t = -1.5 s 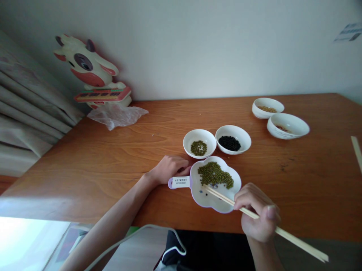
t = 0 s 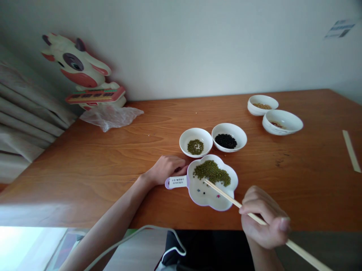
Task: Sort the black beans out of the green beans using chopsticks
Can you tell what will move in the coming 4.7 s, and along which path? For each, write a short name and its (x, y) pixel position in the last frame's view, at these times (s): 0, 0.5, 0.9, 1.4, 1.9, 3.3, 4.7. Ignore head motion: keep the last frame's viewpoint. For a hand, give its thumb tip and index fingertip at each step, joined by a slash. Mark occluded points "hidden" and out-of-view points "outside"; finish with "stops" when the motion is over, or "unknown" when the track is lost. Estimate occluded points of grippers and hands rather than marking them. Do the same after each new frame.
pair of wooden chopsticks: (260, 221) (261, 223) (262, 224) (269, 199) (254, 195) (250, 197) (249, 197)
right hand: (280, 218)/(240, 216) (271, 213)/(239, 217) (279, 220)/(242, 219) (292, 192)/(251, 188) (272, 190)/(236, 187) (261, 191)/(231, 189) (266, 194)/(231, 190)

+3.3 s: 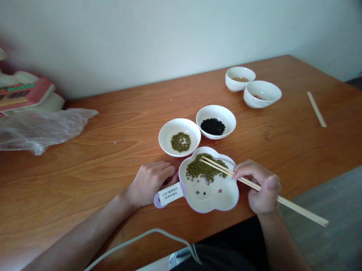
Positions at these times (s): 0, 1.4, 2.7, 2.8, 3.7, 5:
pair of wooden chopsticks: (259, 187) (258, 188) (258, 190) (259, 191) (263, 187) (272, 206)
right hand: (271, 179)/(234, 181) (278, 181)/(234, 183) (269, 180)/(233, 183) (271, 182)/(233, 184) (304, 189)/(243, 177) (317, 210)/(247, 201)

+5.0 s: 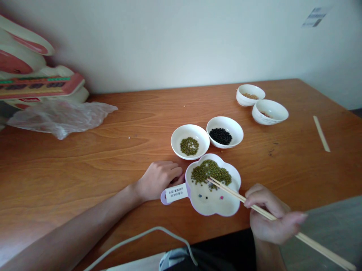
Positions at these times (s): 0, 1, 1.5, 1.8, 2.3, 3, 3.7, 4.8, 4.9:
pair of wooden chopsticks: (270, 217) (282, 235) (247, 227) (258, 233) (277, 238) (257, 231) (275, 235) (276, 233) (274, 232)
right hand: (311, 225)/(247, 209) (308, 224)/(259, 229) (250, 212)/(222, 212) (268, 218)/(233, 225) (333, 239)/(261, 236) (282, 226)/(239, 221) (310, 241)/(265, 233) (303, 230)/(261, 222) (292, 221)/(255, 221)

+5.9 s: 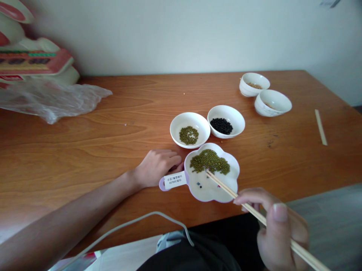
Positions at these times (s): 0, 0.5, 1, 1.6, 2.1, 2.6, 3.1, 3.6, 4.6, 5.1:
pair of wooden chopsticks: (259, 216) (271, 224) (272, 221) (263, 213) (275, 226) (274, 221) (269, 216) (257, 217) stops
right hand: (277, 206)/(240, 205) (308, 224)/(252, 219) (289, 205)/(247, 212) (264, 191)/(235, 192) (307, 223)/(253, 223) (315, 216)/(256, 213) (275, 194)/(241, 197) (257, 199)/(231, 201) (267, 201)/(237, 201) (267, 202)/(237, 201)

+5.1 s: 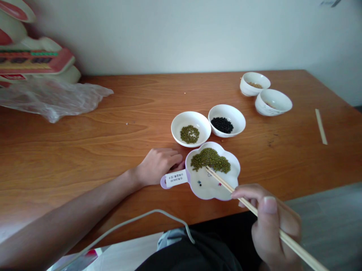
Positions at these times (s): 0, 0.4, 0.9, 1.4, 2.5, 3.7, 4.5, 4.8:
pair of wooden chopsticks: (260, 215) (269, 215) (277, 216) (258, 214) (278, 219) (262, 224) stops
right hand: (267, 199)/(237, 199) (277, 197)/(245, 198) (289, 199)/(252, 199) (265, 198)/(234, 198) (290, 200)/(253, 202) (261, 203)/(235, 211) (256, 205)/(233, 207) (257, 208)/(233, 208)

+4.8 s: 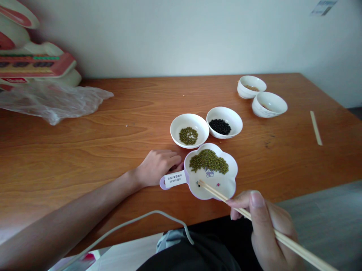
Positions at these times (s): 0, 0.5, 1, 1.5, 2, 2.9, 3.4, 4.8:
pair of wooden chopsticks: (259, 221) (258, 221) (259, 221) (258, 220) (259, 220) (260, 208) (262, 212) (264, 213)
right hand: (252, 206)/(230, 207) (251, 200)/(230, 207) (247, 200)/(228, 205) (246, 204)/(228, 207) (249, 196)/(229, 205) (256, 188)/(234, 198) (252, 191)/(230, 197) (259, 189)/(233, 201)

